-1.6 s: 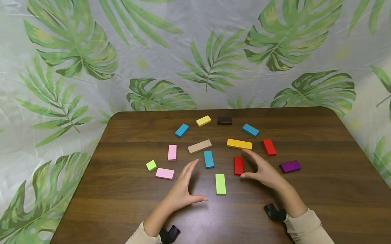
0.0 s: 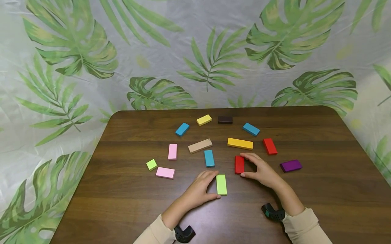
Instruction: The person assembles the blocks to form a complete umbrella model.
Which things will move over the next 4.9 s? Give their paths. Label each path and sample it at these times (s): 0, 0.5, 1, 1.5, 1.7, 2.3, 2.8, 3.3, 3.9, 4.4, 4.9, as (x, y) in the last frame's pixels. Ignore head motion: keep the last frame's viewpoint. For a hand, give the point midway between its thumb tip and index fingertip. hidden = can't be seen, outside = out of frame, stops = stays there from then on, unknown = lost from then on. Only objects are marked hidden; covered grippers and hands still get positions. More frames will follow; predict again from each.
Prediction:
lime green rectangular block: (222, 185) (224, 189) (227, 192) stops
red rectangular block: (239, 165) (237, 165) (230, 166) (227, 168) (226, 168) (225, 171) stops
left hand: (222, 182) (225, 187) (227, 191) (227, 187) stops
right hand: (242, 163) (238, 162) (233, 164) (230, 166) (229, 166) (227, 169) (227, 170) (228, 176) (228, 182) stops

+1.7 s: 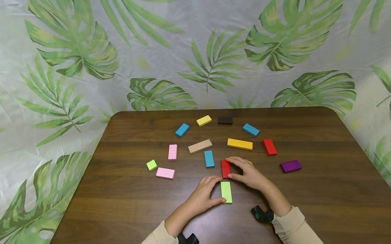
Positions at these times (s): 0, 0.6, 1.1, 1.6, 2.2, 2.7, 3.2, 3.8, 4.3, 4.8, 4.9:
right hand: (229, 166) (227, 169) (227, 171) (228, 176) (227, 182) stops

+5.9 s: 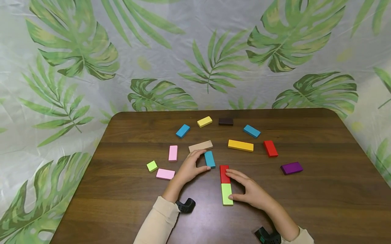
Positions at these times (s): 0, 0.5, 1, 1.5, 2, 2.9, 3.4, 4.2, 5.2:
teal blue rectangular block: (210, 160) (214, 156) (217, 155) (221, 155) (222, 156) stops
left hand: (211, 158) (215, 155) (218, 154) (220, 153) (222, 154) (224, 157) unknown

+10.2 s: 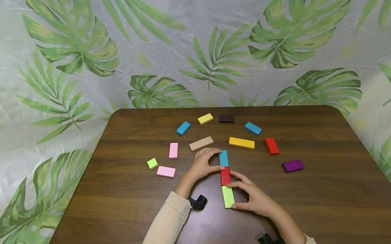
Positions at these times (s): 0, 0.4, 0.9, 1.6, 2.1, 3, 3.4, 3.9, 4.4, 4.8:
long tan wooden block: (202, 143) (202, 143) (202, 143) (202, 143) (202, 143) (202, 143) (201, 144) (204, 144) (208, 145) (209, 146)
right hand: (231, 195) (230, 196) (230, 188) (227, 178) (227, 178) unknown

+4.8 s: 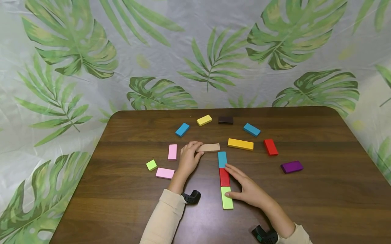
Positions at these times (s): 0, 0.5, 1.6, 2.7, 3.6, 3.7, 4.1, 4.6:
left hand: (206, 147) (207, 148) (207, 148) (214, 152) (221, 161) stops

